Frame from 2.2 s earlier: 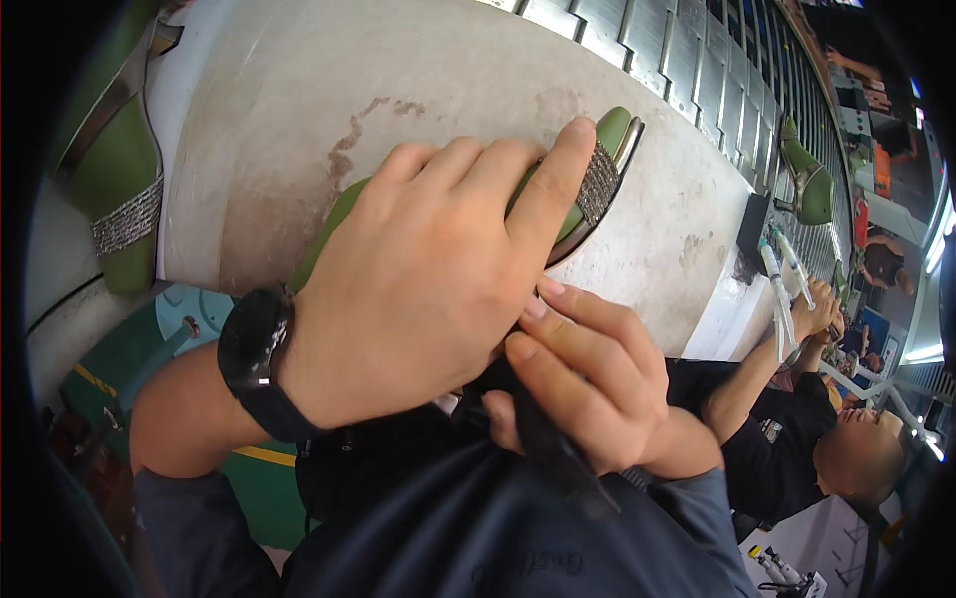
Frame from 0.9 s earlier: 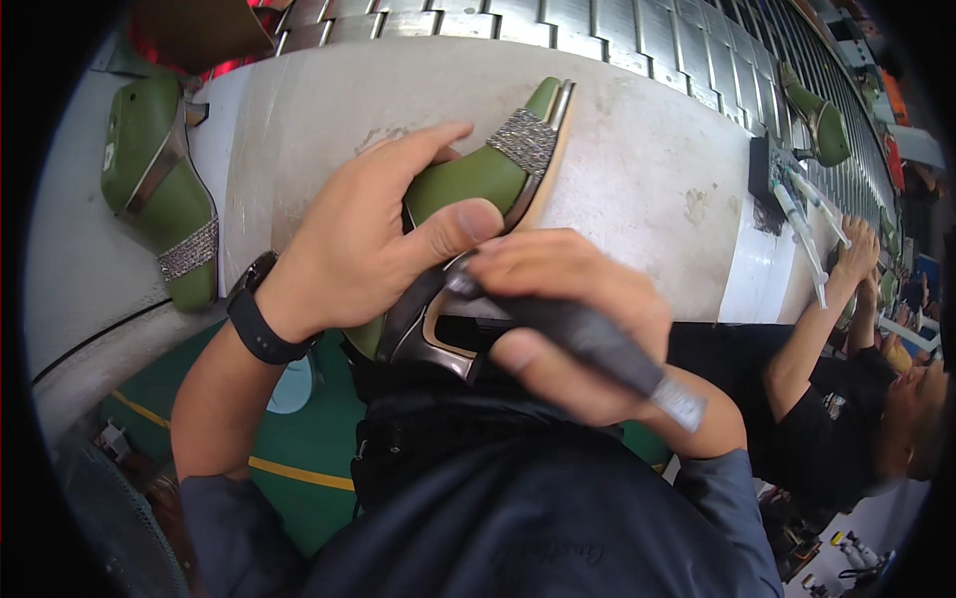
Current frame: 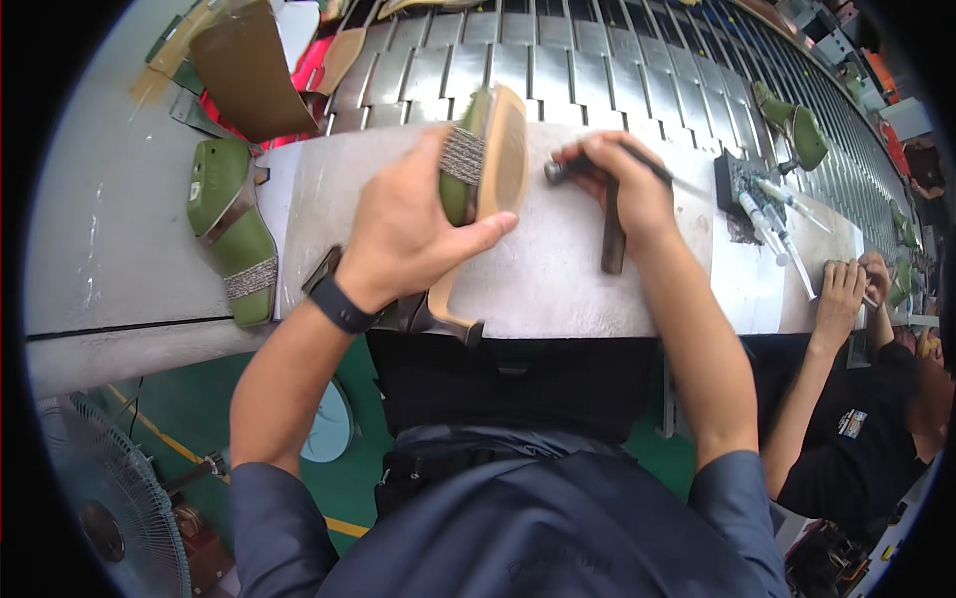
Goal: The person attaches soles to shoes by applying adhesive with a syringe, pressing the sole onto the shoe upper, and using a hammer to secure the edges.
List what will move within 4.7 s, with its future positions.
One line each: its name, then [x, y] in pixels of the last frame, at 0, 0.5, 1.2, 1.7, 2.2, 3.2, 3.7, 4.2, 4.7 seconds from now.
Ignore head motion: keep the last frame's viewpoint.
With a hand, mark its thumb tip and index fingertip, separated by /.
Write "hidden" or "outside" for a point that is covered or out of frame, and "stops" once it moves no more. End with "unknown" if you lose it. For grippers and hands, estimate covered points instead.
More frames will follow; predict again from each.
green lasted sandal with silver heel: [466, 202] [487, 229] [461, 349] [426, 263] [431, 257] [424, 254] [421, 256] [431, 261] [429, 253]
cobbler's hammer: [612, 187] [782, 370] [647, 379] [575, 336] [568, 316] [539, 323] [540, 354] [596, 356] [533, 303]
left hand: [498, 217]/[465, 134] [554, 255]/[539, 115] [533, 409]/[466, 388] [514, 334]/[458, 277] [512, 332]/[460, 288] [486, 319]/[464, 291] [482, 306]/[460, 275] [511, 331]/[449, 279] [477, 324]/[456, 297]
right hand: [592, 139]/[581, 143] [856, 449]/[830, 356] [638, 373]/[611, 349] [574, 300]/[556, 290] [579, 294]/[558, 282] [523, 347]/[529, 317] [512, 344]/[515, 320] [610, 351]/[593, 321] [521, 318]/[525, 286]

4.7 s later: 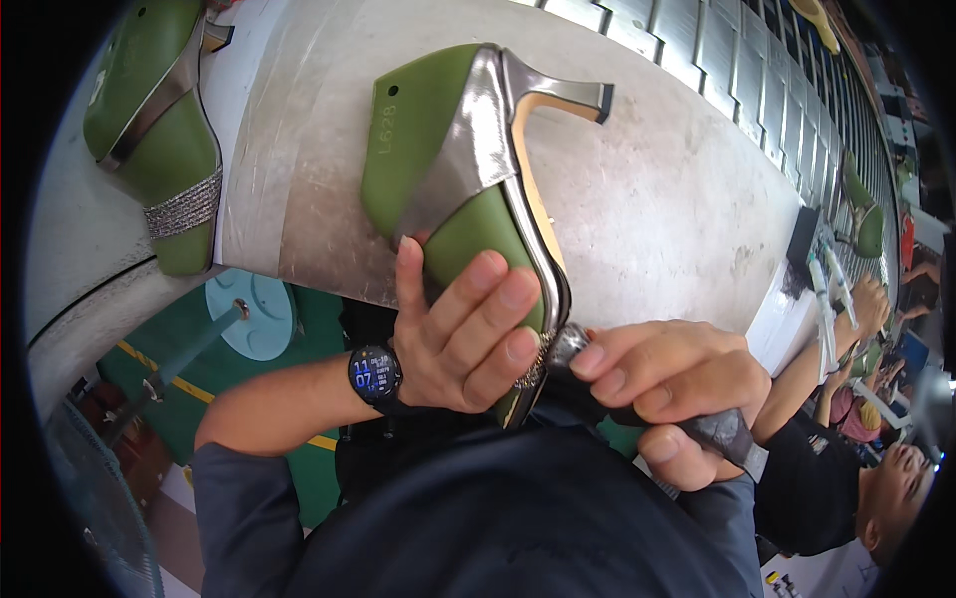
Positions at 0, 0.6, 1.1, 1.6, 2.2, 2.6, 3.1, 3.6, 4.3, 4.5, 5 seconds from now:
green lasted sandal with silver heel: [478, 217] [482, 222] [489, 214] [488, 214] [490, 200] [499, 215] [529, 219] [525, 227] [530, 222] [556, 238] [773, 11]
cobbler's hammer: [672, 411] [687, 349] [716, 256] [726, 178] [669, 103] [687, 111] [694, 274] [762, 301] [720, 292] [720, 270] [720, 270]
left hand: [525, 335]/[528, 323] [553, 345]/[532, 323] [544, 353]/[553, 340] [489, 308]/[526, 222] [504, 236]/[504, 100] [502, 250]/[506, 94] [495, 280]/[621, 185] [518, 278]/[601, 201] [534, 272]/[603, 194] [582, 270]/[592, 107] [559, 239]/[554, 157]
right hand: [647, 421]/[665, 377] [687, 365]/[693, 319] [714, 243]/[683, 221] [800, 124]/[718, 105] outside/[632, 37] [663, 9]/[628, 53] [721, 217]/[691, 222] [817, 265]/[767, 237] [722, 271]/[733, 238] [682, 326]/[723, 266] [814, 64]/[789, 38]

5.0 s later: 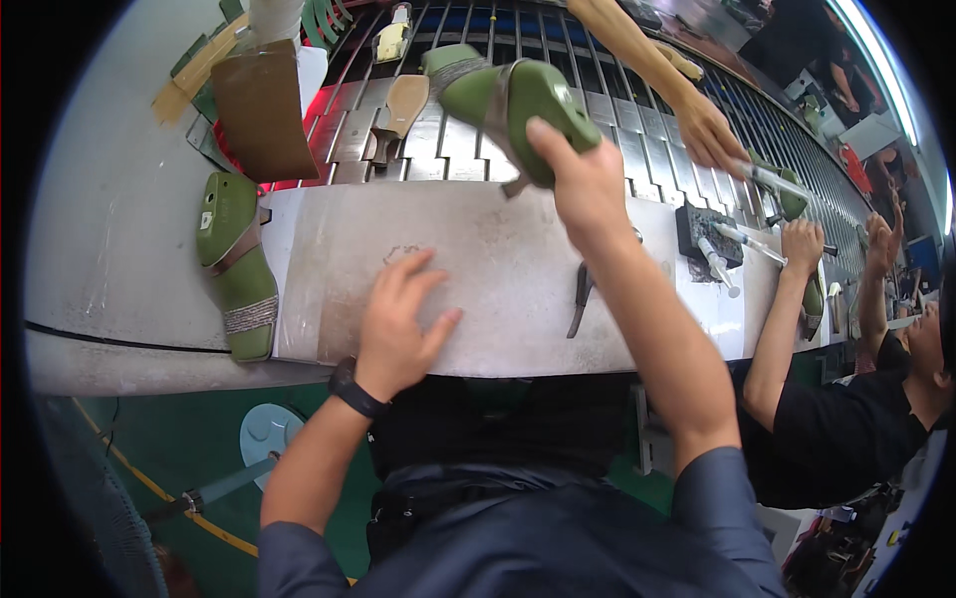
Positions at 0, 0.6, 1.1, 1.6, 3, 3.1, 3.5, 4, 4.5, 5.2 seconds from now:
green lasted sandal with silver heel: [515, 108] [585, 129] stops
cobbler's hammer: [584, 287] [584, 287] [590, 288] [630, 338] [576, 426] [577, 425] [642, 369] [610, 289] stops
green lasted sandal with silver heel: [239, 266] [238, 263] [386, 339] [466, 415] [475, 414] [473, 417] [471, 417] [483, 337] [519, 107] [533, 111]
tan sole with heel: [400, 112] [400, 112] [400, 112] [400, 112] [400, 112] [400, 112] [400, 112] [400, 112] [400, 112] [457, 112]
left hand: [457, 304]/[439, 260] [234, 241]/[201, 228] [352, 314]/[374, 295] [431, 397]/[477, 388] [455, 414]/[481, 392] [454, 413]/[482, 392] [440, 399]/[482, 387] [443, 315]/[468, 291] [533, 90]/[494, 70] [429, 158]/[407, 145]
right hand: [533, 122]/[532, 115] [572, 215]/[587, 181] [591, 279]/[593, 253] [607, 310]/[613, 280] [533, 431]/[529, 398] [531, 432]/[528, 400] [598, 356]/[597, 317] [634, 299]/[622, 263] [623, 305]/[615, 270] [555, 256]/[558, 240]

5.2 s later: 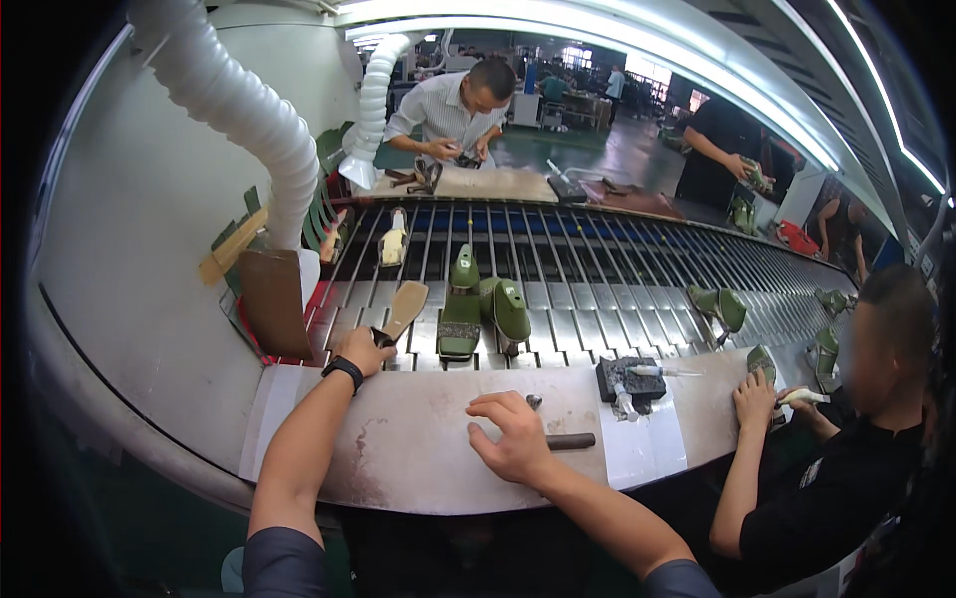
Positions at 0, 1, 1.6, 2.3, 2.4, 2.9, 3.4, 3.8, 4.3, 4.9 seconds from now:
tan sole with heel: [402, 311] [441, 354] [440, 349] [422, 392] [421, 390] [407, 404] [408, 418] [422, 424] [468, 497] [458, 509]
sandal upper on green last: [393, 242] [391, 235] [373, 266] [320, 411] [317, 411] [319, 409] [313, 426] [280, 418] [295, 398] [338, 452]
left hand: [385, 349]/[368, 337] [402, 262]/[369, 242] [367, 302]/[339, 269] [318, 450]/[276, 421] [314, 447]/[273, 422] [309, 443]/[274, 419] [302, 457]/[269, 431] [265, 407]/[251, 381] [276, 359]/[284, 329] [339, 415]/[349, 359]
right hand: [474, 419]/[473, 406] [452, 370]/[457, 370] [452, 354]/[449, 357] [409, 457]/[419, 443] [411, 429]/[419, 433] [412, 419]/[428, 446] [433, 458]/[441, 432] [450, 476]/[449, 457] [482, 528]/[475, 519] [429, 531]/[413, 530]

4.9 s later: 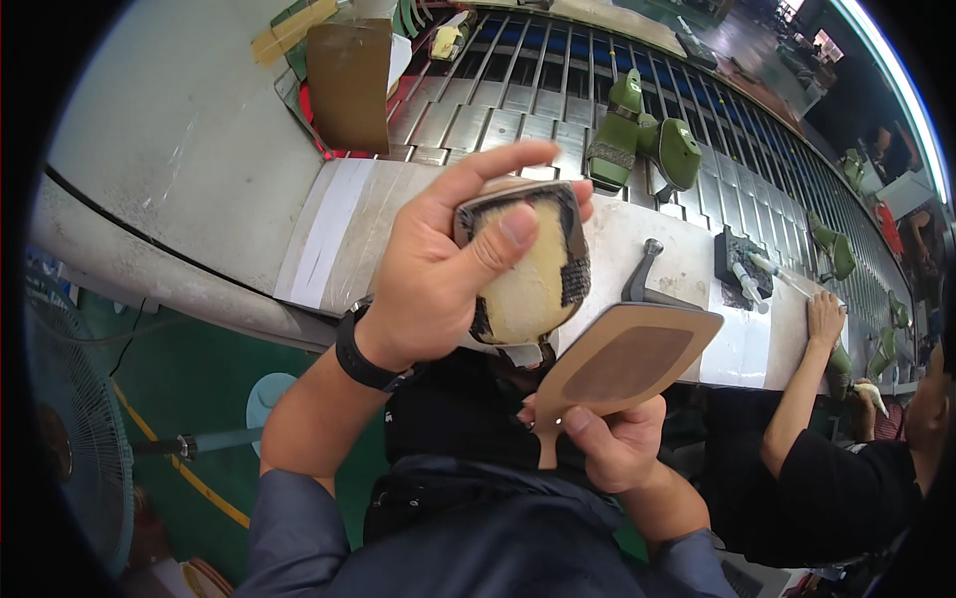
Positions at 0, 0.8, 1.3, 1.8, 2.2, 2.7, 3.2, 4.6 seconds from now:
tan sole with heel: [612, 374] [525, 350] [528, 369] [558, 359] [593, 307] [615, 278] [501, 388] [458, 251]
sandal upper on green last: [526, 272] [463, 294] [474, 289] [474, 370] [516, 303] [537, 295] [473, 311] [423, 281]
left hand: [529, 211]/[540, 135] [527, 407]/[573, 212] [537, 314]/[575, 220] [517, 287]/[605, 223] [528, 137]/[621, 146] [582, 229]/[613, 147] [451, 331]/[474, 293] [433, 100]/[483, 85]
right hand: [574, 399]/[550, 393] [531, 381]/[495, 365] [525, 390]/[498, 386] [561, 376]/[524, 367] [610, 284]/[557, 283] [629, 265]/[585, 262] [510, 399]/[513, 427] [489, 265]/[473, 295]

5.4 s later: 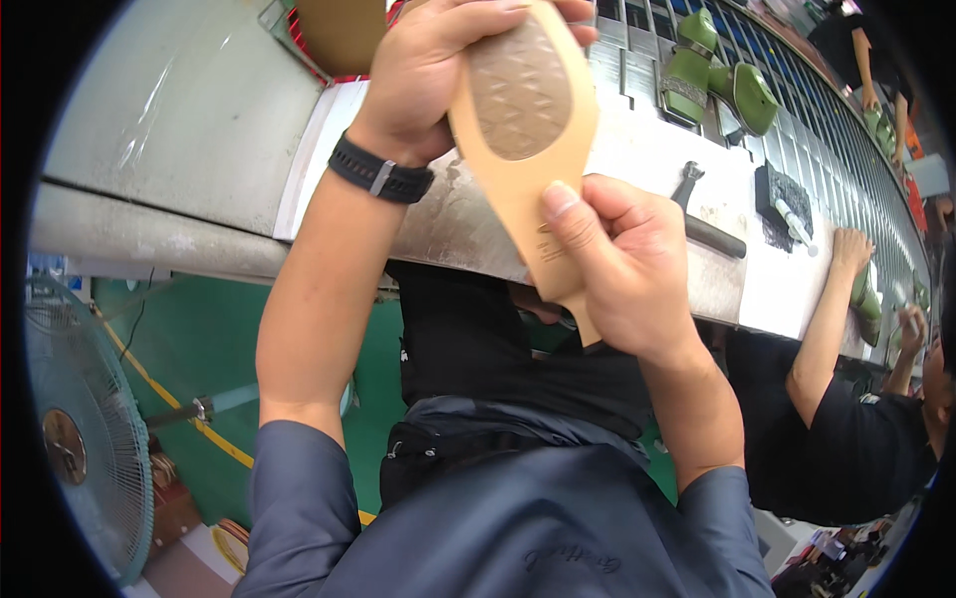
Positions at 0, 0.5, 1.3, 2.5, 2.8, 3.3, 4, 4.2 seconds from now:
tan sole with heel: [532, 149] [513, 156] [650, 219] [622, 238] [625, 241] [580, 228] [650, 243] [648, 242]
sandal upper on green last: [542, 151] [562, 133] [626, 252] [595, 224] [599, 227] [586, 199] [607, 233] [606, 232]
left hand: [512, 4]/outside [463, 2]/outside [486, 137]/[549, 144] [589, 97]/[637, 162] [597, 105]/[637, 166] [553, 90]/[583, 107] [643, 106]/[649, 129] [648, 113]/[642, 137]
right hand: [550, 185]/[544, 231] [535, 174]/[520, 221] [741, 266]/[721, 236] [639, 223]/[650, 185] [640, 224]/[650, 187] [650, 154]/[650, 149] [642, 158]/[672, 162] [641, 171]/[672, 173]

